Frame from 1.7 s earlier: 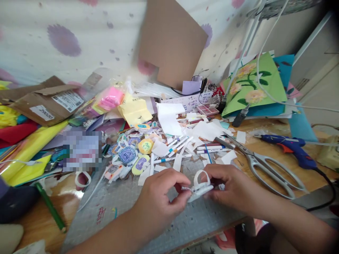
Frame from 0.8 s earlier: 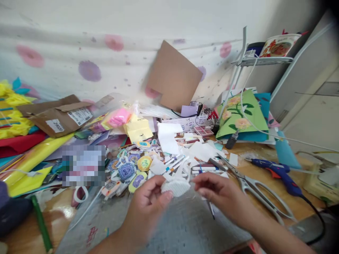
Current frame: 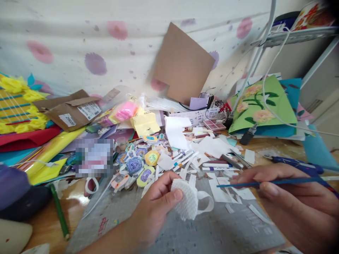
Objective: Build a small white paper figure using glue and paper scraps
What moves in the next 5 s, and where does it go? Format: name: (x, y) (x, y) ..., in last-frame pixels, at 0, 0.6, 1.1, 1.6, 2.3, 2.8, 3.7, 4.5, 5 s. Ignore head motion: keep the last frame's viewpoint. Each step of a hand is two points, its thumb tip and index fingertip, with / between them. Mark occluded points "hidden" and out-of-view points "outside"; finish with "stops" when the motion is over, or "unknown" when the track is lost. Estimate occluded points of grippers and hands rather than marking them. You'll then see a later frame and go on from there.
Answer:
small white paper bag figure with handles: (186, 200) (189, 210) (187, 212) (187, 213) (187, 212) (177, 184) (191, 196) (188, 193) (188, 187)
thin blue paintbrush: (278, 182) (265, 198) (270, 202) (274, 184) (205, 183) (225, 183) hidden hidden (223, 202)
left hand: (182, 190)/(183, 190) (192, 203)/(188, 198) (195, 208)/(186, 200) (196, 208)/(187, 203) (195, 205)/(187, 201) (176, 176)/(174, 175) (180, 180)/(178, 190) (180, 183)/(176, 189) (178, 178)/(175, 182)
right hand: (262, 186)/(260, 184) (232, 201)/(230, 202) (234, 203)/(232, 203) (240, 185)/(238, 185) (191, 196)/(198, 202) (221, 174)/(219, 178) (195, 194)/(197, 199) (199, 195)/(195, 189) (221, 193)/(211, 179)

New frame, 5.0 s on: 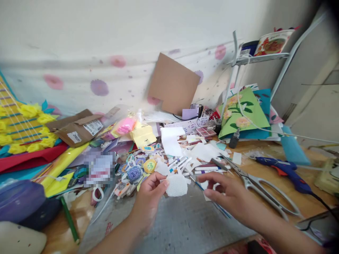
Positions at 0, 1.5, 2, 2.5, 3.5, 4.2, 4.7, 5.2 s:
small white paper bag figure with handles: (176, 185) (166, 227) (172, 219) (167, 228) (168, 248) stops
thin blue paintbrush: (212, 200) (212, 200) (212, 200) (212, 200) (212, 200) (202, 190) (201, 187) (224, 198)
left hand: (170, 179)/(168, 184) (155, 225)/(149, 225) (160, 214)/(155, 215) (160, 220)/(156, 218) outside outside unknown

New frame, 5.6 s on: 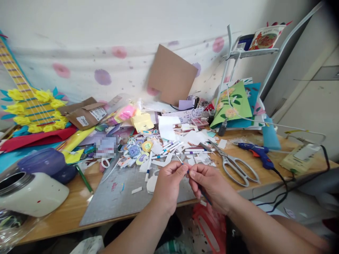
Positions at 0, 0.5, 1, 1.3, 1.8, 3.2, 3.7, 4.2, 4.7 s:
thin blue paintbrush: (189, 173) (184, 172) (183, 173) (168, 167) (179, 172) (175, 172) (174, 169) (173, 176) (167, 169)
left hand: (187, 164)/(189, 166) (177, 158)/(177, 163) (172, 156)/(170, 161) (157, 149)/(154, 156) (179, 161)/(175, 172) (172, 157)/(172, 171) (182, 171)/(185, 173) (174, 171)/(177, 182) (169, 164)/(172, 173)
right hand: (188, 169)/(192, 179) (192, 180)/(198, 190) (197, 187)/(203, 198) (202, 183)/(206, 194) (193, 193)/(189, 196) (192, 194)/(190, 202) (195, 195)/(194, 203) (186, 197)/(189, 206) (181, 185)/(175, 193)

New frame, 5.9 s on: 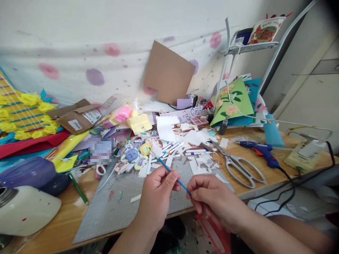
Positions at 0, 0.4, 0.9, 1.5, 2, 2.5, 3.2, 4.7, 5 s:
thin blue paintbrush: (172, 172) (174, 176) (178, 174) (181, 175) (182, 176) (182, 173) (182, 176) (178, 174) (179, 175)
left hand: (175, 170)/(179, 178) (180, 171)/(177, 186) (184, 171)/(181, 184) (190, 175)/(183, 189) (192, 176)/(187, 186) (194, 179)/(193, 184) (193, 177)/(190, 185) (190, 174)/(183, 189) (190, 172)/(184, 188)
right hand: (193, 196)/(189, 197) (198, 200)/(192, 200) (200, 194)/(196, 199) (208, 204)/(201, 203) (205, 204)/(199, 207) (201, 202)/(196, 207) (205, 208)/(200, 212) (199, 204)/(191, 208) (204, 208)/(192, 208)

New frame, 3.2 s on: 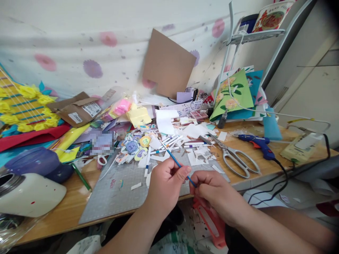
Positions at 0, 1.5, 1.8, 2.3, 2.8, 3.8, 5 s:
left hand: (189, 165)/(186, 173) (186, 162)/(179, 176) (186, 161)/(180, 175) (187, 163)/(182, 173) (186, 163)/(184, 172) stops
right hand: (200, 193)/(194, 196) (194, 190)/(187, 193) (199, 193)/(187, 193) (195, 188)/(188, 192) (201, 192)/(189, 191) (202, 190)/(190, 188) (205, 191)/(192, 187)

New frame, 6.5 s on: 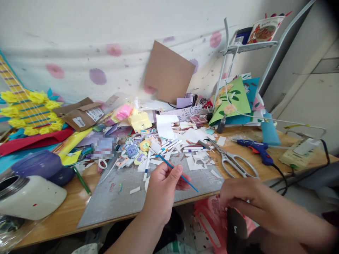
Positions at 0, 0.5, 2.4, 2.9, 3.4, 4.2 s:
small white paper bag figure with handles: (150, 184) (150, 184) (150, 184) (150, 184) (150, 184) (168, 165)
thin blue paintbrush: (174, 169) (179, 174) (187, 189) (196, 186) (199, 162) hidden
left hand: (181, 165)/(180, 174) (191, 174)/(189, 185) (192, 183)/(189, 199) (195, 199)/(195, 218) (146, 192)/(145, 197) (165, 172)/(169, 159)

